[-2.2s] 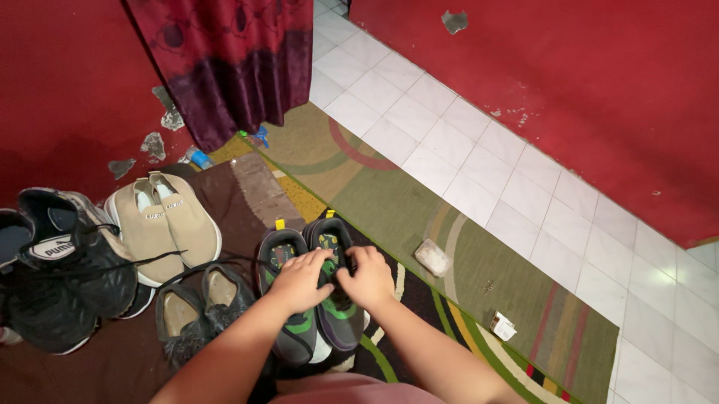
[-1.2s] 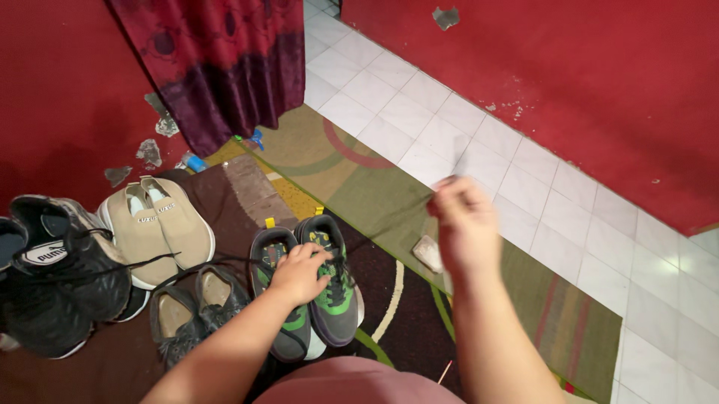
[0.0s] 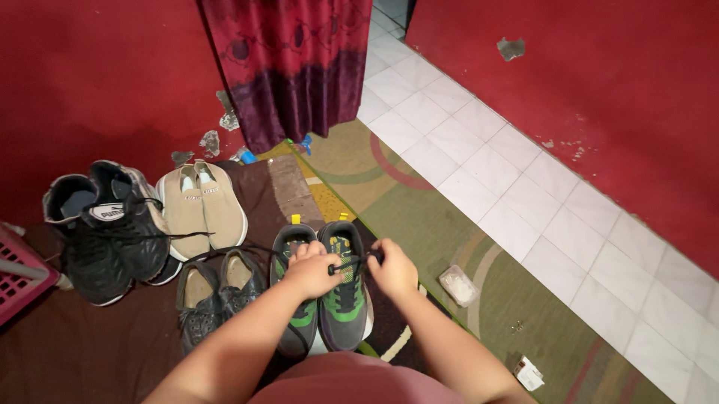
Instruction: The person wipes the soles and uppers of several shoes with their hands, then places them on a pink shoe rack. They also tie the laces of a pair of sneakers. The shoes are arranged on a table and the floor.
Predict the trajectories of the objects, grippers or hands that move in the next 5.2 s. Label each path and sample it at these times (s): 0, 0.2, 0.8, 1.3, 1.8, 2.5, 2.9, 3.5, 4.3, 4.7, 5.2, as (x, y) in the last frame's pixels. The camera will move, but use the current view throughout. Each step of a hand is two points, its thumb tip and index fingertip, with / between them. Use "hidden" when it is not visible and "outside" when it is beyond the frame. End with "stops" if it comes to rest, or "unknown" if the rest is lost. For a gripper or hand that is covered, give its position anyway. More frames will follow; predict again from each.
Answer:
grey and green sneaker with black laces: (343, 286) (341, 286) (340, 291) (330, 299) (335, 289) (336, 285) (334, 287) (341, 278) stops
grey and green sneaker with black laces: (295, 292) (295, 292) (295, 292) (295, 292) (295, 292) (295, 292) (286, 291) (277, 295) (269, 287) (256, 313) (274, 322)
left hand: (342, 280)/(337, 269) (345, 267)/(336, 263) (278, 153)/(289, 175) (330, 182)/(322, 170) (331, 275)/(328, 259) (327, 272)/(323, 257) (295, 266)/(295, 256) (266, 287)/(271, 269) (263, 284)/(262, 271) (242, 302)/(241, 288) (239, 301)/(242, 301)
right hand: (370, 258)/(376, 249) (362, 275)/(366, 265) (429, 262)/(423, 260) (490, 273)/(488, 274) (355, 272)/(355, 256) (338, 271)/(340, 259) (342, 260)/(340, 242) (291, 278)/(295, 266) (287, 289)/(292, 262) (271, 310)/(273, 286) (323, 321)/(319, 310)

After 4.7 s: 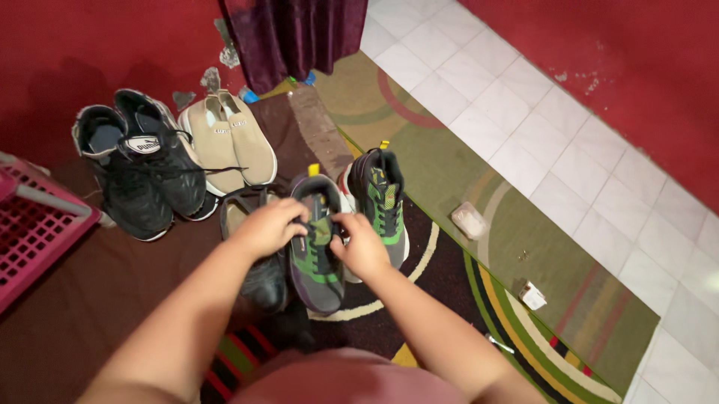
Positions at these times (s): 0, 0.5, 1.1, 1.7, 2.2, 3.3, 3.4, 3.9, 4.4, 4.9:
grey and green sneaker with black laces: (317, 244) (329, 252) (328, 251) (313, 252) (289, 254) (303, 260) (305, 258) (300, 260) (279, 281) (278, 286)
left hand: (305, 233)/(301, 220) (301, 232)/(301, 233) (266, 233)/(255, 234) (214, 203)/(214, 209) (198, 199)/(196, 202) (277, 232)/(284, 241) (281, 227)/(291, 237) (277, 199)/(282, 201) (277, 123)/(291, 119) (314, 115)/(326, 102)
right hand: (334, 240)/(334, 217) (375, 252)/(369, 244) (346, 259)/(356, 233) (301, 246)/(317, 232) (287, 244)/(308, 233) (342, 250)/(342, 251) (340, 246)/(339, 248) (389, 207)/(375, 211) (393, 186)/(375, 189) (405, 147)/(381, 148)

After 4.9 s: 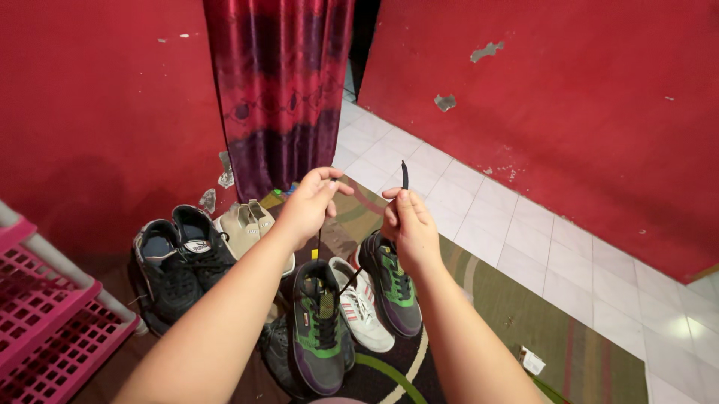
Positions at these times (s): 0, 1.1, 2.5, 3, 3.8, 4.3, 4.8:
grey and green sneaker with black laces: (318, 325) (364, 296) (340, 326) (320, 329) (329, 324) (319, 324) (312, 323)
left hand: (334, 184)/(340, 175) (391, 146)/(395, 141) (334, 239)/(332, 262) (163, 308)/(190, 307) (297, 296)/(290, 290) (235, 311)/(229, 301) (308, 320)/(303, 310)
right hand: (404, 193)/(387, 197) (402, 154)/(394, 142) (377, 245)/(382, 265) (418, 271)/(428, 264) (363, 286)/(367, 286) (395, 292)/(397, 281) (329, 311)/(337, 298)

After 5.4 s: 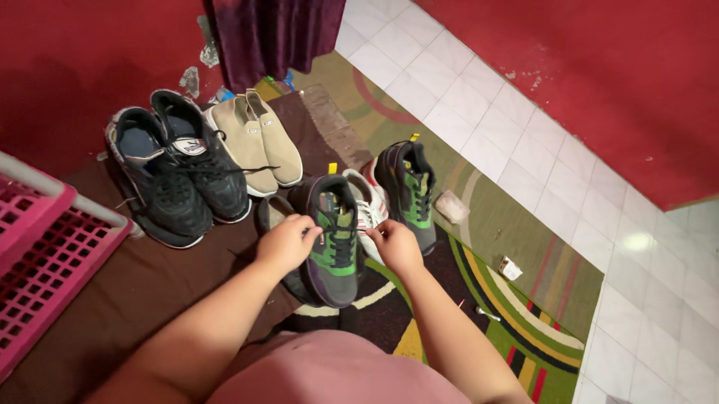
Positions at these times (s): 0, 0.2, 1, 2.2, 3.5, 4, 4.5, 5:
left hand: (320, 231)/(312, 233) (316, 231)/(308, 233) (335, 222)/(337, 220) (341, 235)/(339, 224) (305, 224)/(308, 228) (313, 233)/(317, 240) (291, 221)/(291, 236) (281, 237)/(288, 244)
right hand: (367, 233)/(377, 236) (368, 229)/(378, 234) (368, 220)/(364, 219) (351, 235)/(351, 233) (380, 210)/(382, 213) (375, 213)/(377, 216) (381, 210)/(390, 221) (390, 220)/(394, 230)

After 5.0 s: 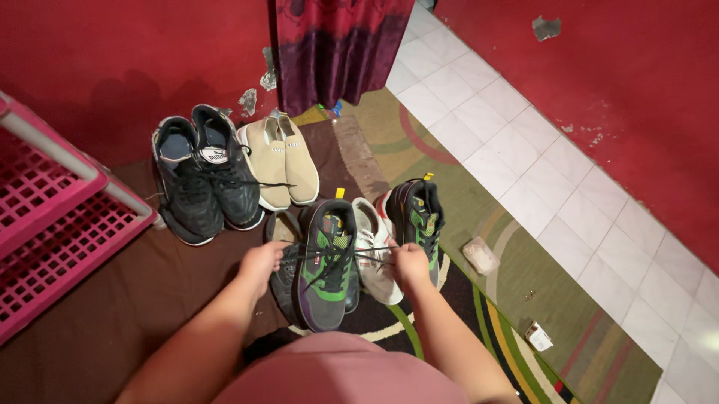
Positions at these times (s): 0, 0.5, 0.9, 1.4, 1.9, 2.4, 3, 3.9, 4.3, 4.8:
left hand: (283, 245)/(287, 253) (269, 240)/(268, 251) (267, 237)/(264, 250) (257, 236)/(264, 232) (311, 256)/(304, 261) (316, 245)/(317, 245) (333, 240)/(336, 239) (300, 232)/(305, 240) (317, 230)/(320, 244) (335, 252)/(342, 245)
right hand: (393, 244)/(397, 255) (402, 247)/(402, 245) (406, 245)/(405, 242) (409, 245)/(407, 242) (380, 257)/(388, 269) (375, 272)/(375, 272) (359, 246)/(352, 248) (392, 239)/(393, 249) (383, 233)/(375, 243) (363, 254)/(362, 240)

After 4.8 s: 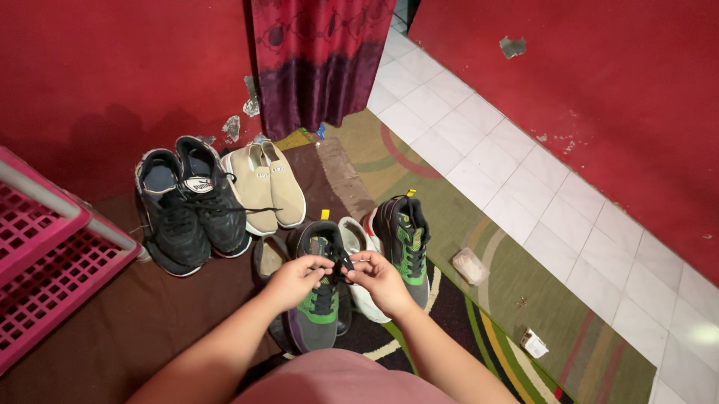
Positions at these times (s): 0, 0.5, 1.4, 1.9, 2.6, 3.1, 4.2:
left hand: (323, 273)/(330, 265) (322, 271)/(324, 266) (325, 279)/(317, 252) (315, 272)/(309, 267) (321, 283)/(313, 275) (309, 289)/(303, 284) (316, 301)/(312, 298)
right hand: (351, 273)/(350, 260) (348, 271)/(350, 267) (333, 266)/(336, 259) (327, 285)/(329, 281) (335, 274)/(325, 271) (360, 256)/(358, 251) (346, 294)/(346, 281)

